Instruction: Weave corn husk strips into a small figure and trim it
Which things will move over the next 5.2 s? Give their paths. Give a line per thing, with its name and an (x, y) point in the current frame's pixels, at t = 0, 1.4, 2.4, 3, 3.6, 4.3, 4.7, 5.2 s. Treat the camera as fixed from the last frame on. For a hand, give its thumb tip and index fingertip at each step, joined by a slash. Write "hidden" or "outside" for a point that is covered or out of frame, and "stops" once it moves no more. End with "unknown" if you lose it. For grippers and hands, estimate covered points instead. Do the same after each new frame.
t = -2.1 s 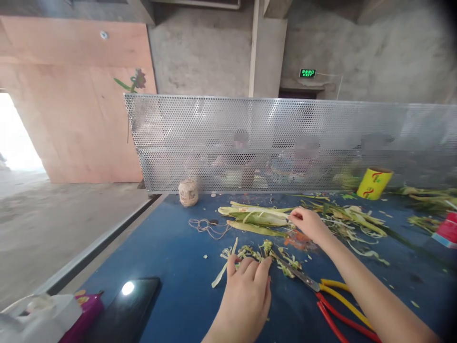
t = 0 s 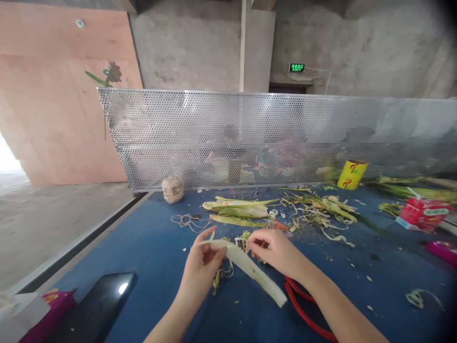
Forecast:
narrow pale corn husk strip: (246, 264) hidden (225, 249) (227, 242) (233, 258) stops
long wide corn husk leaf: (241, 211) (241, 211) (241, 211) (241, 211) (241, 211) (238, 217) (238, 218) (232, 222)
right hand: (249, 245)/(248, 257) (261, 242)/(255, 236) (259, 231)/(257, 228) (270, 214)/(267, 216) (259, 208)/(255, 206) (254, 218)/(255, 216) (249, 218)/(245, 214) (247, 218)/(243, 216)

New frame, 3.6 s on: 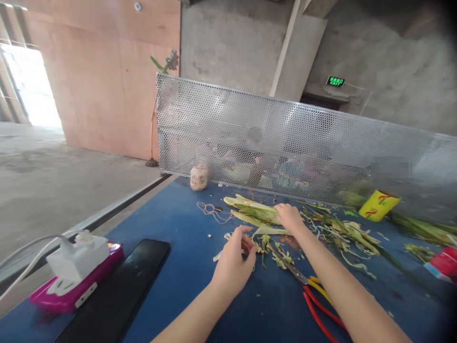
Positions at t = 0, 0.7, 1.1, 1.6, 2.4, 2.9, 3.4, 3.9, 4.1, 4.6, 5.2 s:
scissors with red and yellow handles: (313, 291) (313, 291) (313, 291) (313, 291) (313, 291) (313, 291) (315, 293) (318, 291) (321, 290) (358, 296) (341, 298)
long wide corn husk leaf: (261, 214) (259, 217) (257, 218) (252, 220) (256, 231) (271, 268) (260, 277) (262, 278) (254, 279) (253, 287) (253, 290)
left hand: (253, 249)/(254, 233) (254, 250)/(257, 237) (252, 252)/(256, 238) (254, 252)/(258, 240) (244, 226)/(230, 220) (259, 235)/(243, 221) (258, 238)/(246, 226) (262, 245)/(248, 226) (263, 248)/(251, 227) (272, 258)/(258, 232) (276, 262)/(260, 233)
right hand: (281, 213)/(277, 211) (275, 222)/(276, 220) (269, 221)/(265, 216) (268, 219)/(264, 217) (266, 242)/(263, 238) (265, 247)/(269, 250) (317, 292)/(315, 286) (346, 317)/(326, 295) (346, 312)/(331, 292) (347, 306)/(356, 302) (330, 301)/(345, 307)

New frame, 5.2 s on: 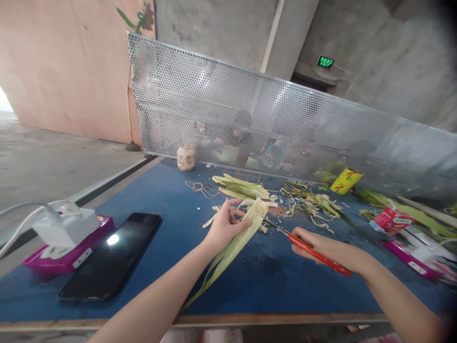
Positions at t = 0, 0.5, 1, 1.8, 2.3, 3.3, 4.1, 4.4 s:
scissors with red and yellow handles: (300, 243) (296, 242) (300, 242) (298, 246) (294, 243) (291, 252) stops
long wide corn husk leaf: (234, 246) (232, 244) (232, 249) (231, 253) (233, 249) (290, 227) (306, 234) (306, 234)
small yellowish husk piece: hidden hidden hidden hidden (248, 253) (249, 249) (244, 216) (235, 208)
left hand: (253, 223)/(241, 203) (253, 220)/(240, 203) (258, 228)/(244, 207) (259, 233)/(242, 209) (256, 223)/(241, 203) (257, 260)/(256, 215) (242, 209)/(238, 200) (234, 202)/(230, 194)
right hand: (292, 246)/(303, 249) (288, 234)/(296, 246) (291, 242)/(301, 254) (288, 246)/(294, 255) (290, 248)/(302, 248) (300, 210)/(301, 210) (250, 216)/(248, 213) (240, 204)/(240, 206)

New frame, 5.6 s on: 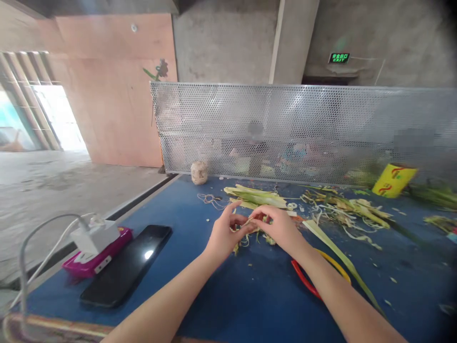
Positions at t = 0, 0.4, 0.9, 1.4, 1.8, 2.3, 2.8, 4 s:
small yellowish husk piece: (250, 223) (253, 228) (252, 233) (250, 233) (251, 229) (251, 229) (246, 228) (253, 209)
left hand: (253, 224)/(243, 203) (254, 225)/(246, 209) (253, 227)/(245, 212) (253, 230)/(243, 212) (251, 224)/(246, 214) (252, 230)/(240, 209) (249, 229)/(235, 203) (230, 220)/(226, 200)
right hand: (253, 219)/(250, 221) (253, 222)/(251, 223) (251, 226)/(253, 227) (249, 228)/(252, 225) (253, 226)/(257, 226) (250, 228)/(253, 224) (248, 229)/(250, 230) (253, 211)/(254, 213)

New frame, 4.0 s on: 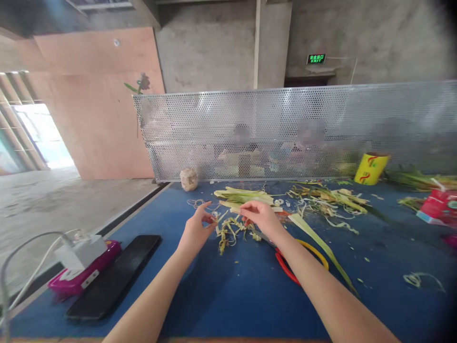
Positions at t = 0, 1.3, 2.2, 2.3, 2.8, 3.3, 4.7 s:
small yellowish husk piece: (236, 210) (233, 218) (239, 207) (236, 210) (227, 213) (230, 215) (225, 220)
left hand: (217, 223)/(213, 204) (232, 231)/(223, 196) (229, 218)/(222, 203) (230, 221)/(221, 202) (222, 236)/(217, 200) (232, 230)/(207, 201) (232, 231)/(214, 193)
right hand: (237, 211)/(239, 213) (235, 216)/(236, 221) (244, 204)/(243, 204) (241, 208)/(238, 207) (237, 212)/(235, 211) (235, 215)/(234, 215) (230, 223)/(227, 221)

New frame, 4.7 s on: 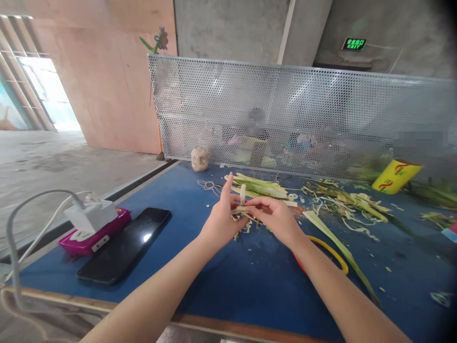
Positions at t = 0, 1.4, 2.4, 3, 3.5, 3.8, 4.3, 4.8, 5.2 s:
small yellowish husk piece: (242, 205) (245, 202) (243, 205) (240, 204) (244, 204) (226, 191) (228, 191) (228, 192) (225, 188)
left hand: (249, 217)/(232, 175) (252, 207)/(242, 187) (249, 205)/(235, 187) (246, 205)/(230, 185) (247, 204)/(233, 182) (233, 190)/(219, 175) (234, 192)/(220, 177) (234, 192)/(213, 172) (231, 189)/(213, 171)
right hand: (247, 208)/(243, 206) (252, 204)/(248, 199) (251, 204)/(250, 207) (244, 209)/(243, 205) (244, 210)/(245, 212) (256, 204)/(252, 204) (242, 220)/(239, 222) (243, 219)/(243, 224) (249, 203)/(249, 205)

